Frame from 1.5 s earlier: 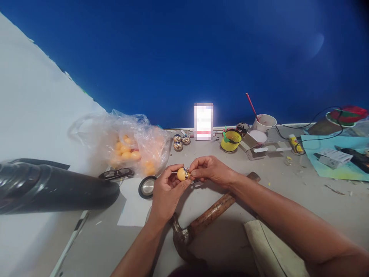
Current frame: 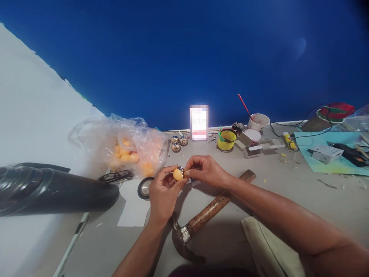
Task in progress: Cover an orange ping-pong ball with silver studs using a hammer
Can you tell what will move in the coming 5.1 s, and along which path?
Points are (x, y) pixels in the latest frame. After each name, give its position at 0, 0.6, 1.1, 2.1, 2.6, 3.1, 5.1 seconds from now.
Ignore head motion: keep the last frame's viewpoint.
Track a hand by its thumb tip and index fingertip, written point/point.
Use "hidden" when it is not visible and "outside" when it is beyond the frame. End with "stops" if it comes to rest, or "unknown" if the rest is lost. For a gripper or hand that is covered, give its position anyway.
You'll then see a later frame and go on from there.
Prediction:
orange ping-pong ball with silver studs: (178, 174) (181, 174) (176, 176) (164, 176) (168, 176) (168, 176) (167, 181)
claw hammer with wooden handle: (206, 215) (206, 215) (204, 219) (215, 166) (211, 165) hidden hidden
left hand: (188, 178)/(177, 169) (190, 181)/(182, 168) (180, 178)/(178, 166) (174, 178)/(171, 165) (173, 179)/(174, 167) (170, 183)/(172, 161) (179, 183)/(173, 184)
right hand: (183, 175)/(187, 173) (183, 175)/(190, 173) (203, 231)/(200, 216) (197, 166)/(192, 164) (194, 173)/(181, 161) unknown

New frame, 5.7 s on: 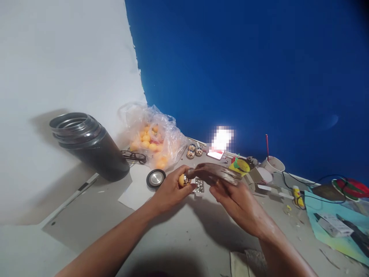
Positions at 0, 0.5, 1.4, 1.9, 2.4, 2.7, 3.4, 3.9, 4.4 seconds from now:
orange ping-pong ball with silver studs: (183, 181) (184, 180) (180, 169) (186, 174) (191, 176) (193, 179) (192, 180) (189, 177) (189, 177)
claw hammer with wooden handle: (222, 181) (229, 173) (215, 223) (201, 226) stops
small silver stud: hidden hidden hidden hidden hidden hidden hidden (207, 172) (202, 178)
left hand: (192, 184)/(193, 177) (192, 188)/(191, 177) (182, 173)/(184, 159) (189, 184)/(187, 166) (192, 178)/(192, 170) (193, 177)/(195, 178) (194, 182)/(192, 174) (193, 184)/(190, 172) (194, 181)/(190, 171)
right hand: (214, 187)/(201, 176) (216, 179)/(206, 171) (190, 229)/(191, 225) (192, 202)/(196, 201) (202, 186)/(202, 183) (201, 184)/(201, 186) (203, 186)/(201, 188) (208, 173)/(208, 174) (205, 177)/(205, 178)

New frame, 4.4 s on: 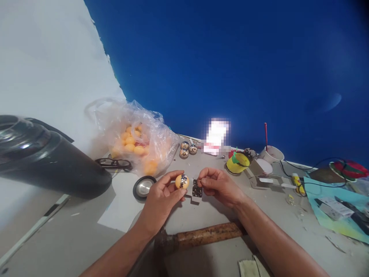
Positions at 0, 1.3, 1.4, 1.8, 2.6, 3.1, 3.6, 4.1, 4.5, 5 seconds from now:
orange ping-pong ball with silver studs: (182, 182) (185, 185) (185, 185) (184, 186) (185, 186) (185, 191) (186, 192) (188, 192) (187, 190) (184, 193)
small silver stud: (198, 182) (192, 185) (192, 185) (191, 187) (192, 187) (192, 189) (192, 191) (194, 188) hidden hidden
left hand: (189, 188)/(184, 174) (192, 192)/(184, 179) (191, 192)/(184, 180) (191, 193)/(183, 180) (194, 194)/(183, 180) (192, 195)/(192, 184) (195, 200)/(193, 186) (194, 198)/(191, 184) (191, 194)/(187, 183) (190, 195)/(190, 182)
right hand: (202, 181)/(201, 180) (192, 188)/(194, 189) (191, 189)/(193, 189) (191, 190)/(193, 191) (192, 189)/(194, 190) (191, 191)/(194, 192) (192, 192)/(196, 195) (193, 191)/(199, 192) (189, 197)/(186, 186) (190, 199)/(185, 191)

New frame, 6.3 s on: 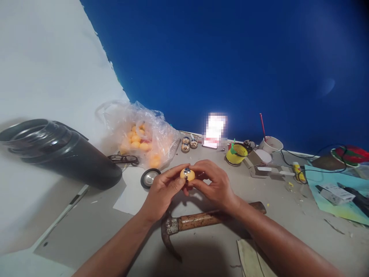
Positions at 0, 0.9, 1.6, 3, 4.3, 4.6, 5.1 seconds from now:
orange ping-pong ball with silver studs: (187, 175) (188, 179) (188, 180) (191, 179) (177, 174) stops
left hand: (186, 179)/(190, 166) (187, 178)/(188, 169) (186, 179)/(188, 170) (190, 182)/(191, 170) (182, 176)/(182, 165) stops
right hand: (188, 181)/(187, 172) (192, 178)/(191, 174) (193, 177)/(191, 175) (197, 166)/(195, 173) (200, 221)/(200, 216) (208, 171)/(209, 174) (199, 230)/(199, 214)

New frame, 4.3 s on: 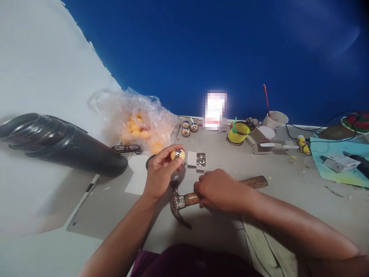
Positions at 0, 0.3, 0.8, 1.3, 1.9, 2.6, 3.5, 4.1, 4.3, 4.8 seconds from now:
orange ping-pong ball with silver studs: (178, 155) (180, 156) (179, 155) (173, 152) (176, 155) (178, 155) (163, 146) (188, 160) stops
claw hammer with wooden handle: (210, 195) (210, 195) (211, 194) (239, 172) (223, 146) (218, 147) (211, 185) (206, 194) stops
left hand: (183, 157)/(182, 147) (186, 158)/(184, 148) (186, 162)/(183, 147) (181, 158)/(176, 144) (185, 160)/(183, 149) (185, 161)/(181, 146) (172, 150)/(166, 138) (194, 166)/(191, 154) (195, 167)/(193, 155) (192, 163)/(190, 153)
right hand: (204, 196)/(204, 191) (209, 152)/(211, 154) (204, 203)/(203, 190) (219, 175)/(222, 177) (211, 154)/(221, 161) (209, 148)/(220, 160) (199, 196)/(196, 192) (204, 155)/(208, 154) (204, 152)/(207, 143) (207, 147)/(207, 150)

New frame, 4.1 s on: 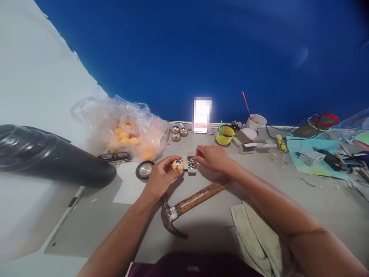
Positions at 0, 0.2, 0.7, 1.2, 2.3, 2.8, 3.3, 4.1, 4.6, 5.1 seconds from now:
orange ping-pong ball with silver studs: (178, 165) (179, 166) (178, 165) (179, 166) (178, 164) (177, 163) (175, 162) (160, 132) (148, 129) (171, 148)
clear plastic bag of orange balls: (128, 131) (128, 131) (128, 131) (128, 131) (128, 131) (128, 131) (128, 131) (129, 126) (125, 125) (131, 123)
left hand: (184, 170)/(181, 159) (186, 171)/(183, 160) (182, 168)/(180, 158) (182, 168)/(181, 159) (182, 167)/(180, 159) (180, 166)/(178, 158) (180, 165)/(176, 156) (167, 132)/(161, 130) (155, 128)/(151, 125) (178, 151)/(173, 142)
right hand: (194, 159)/(198, 157) (194, 157)/(197, 148) (196, 151)/(197, 154) (192, 161)/(195, 161) (191, 158)/(193, 159) (192, 160)/(192, 160) (192, 161)/(191, 163) (191, 160)/(193, 163) (193, 163)/(192, 165) (191, 159)/(190, 160)

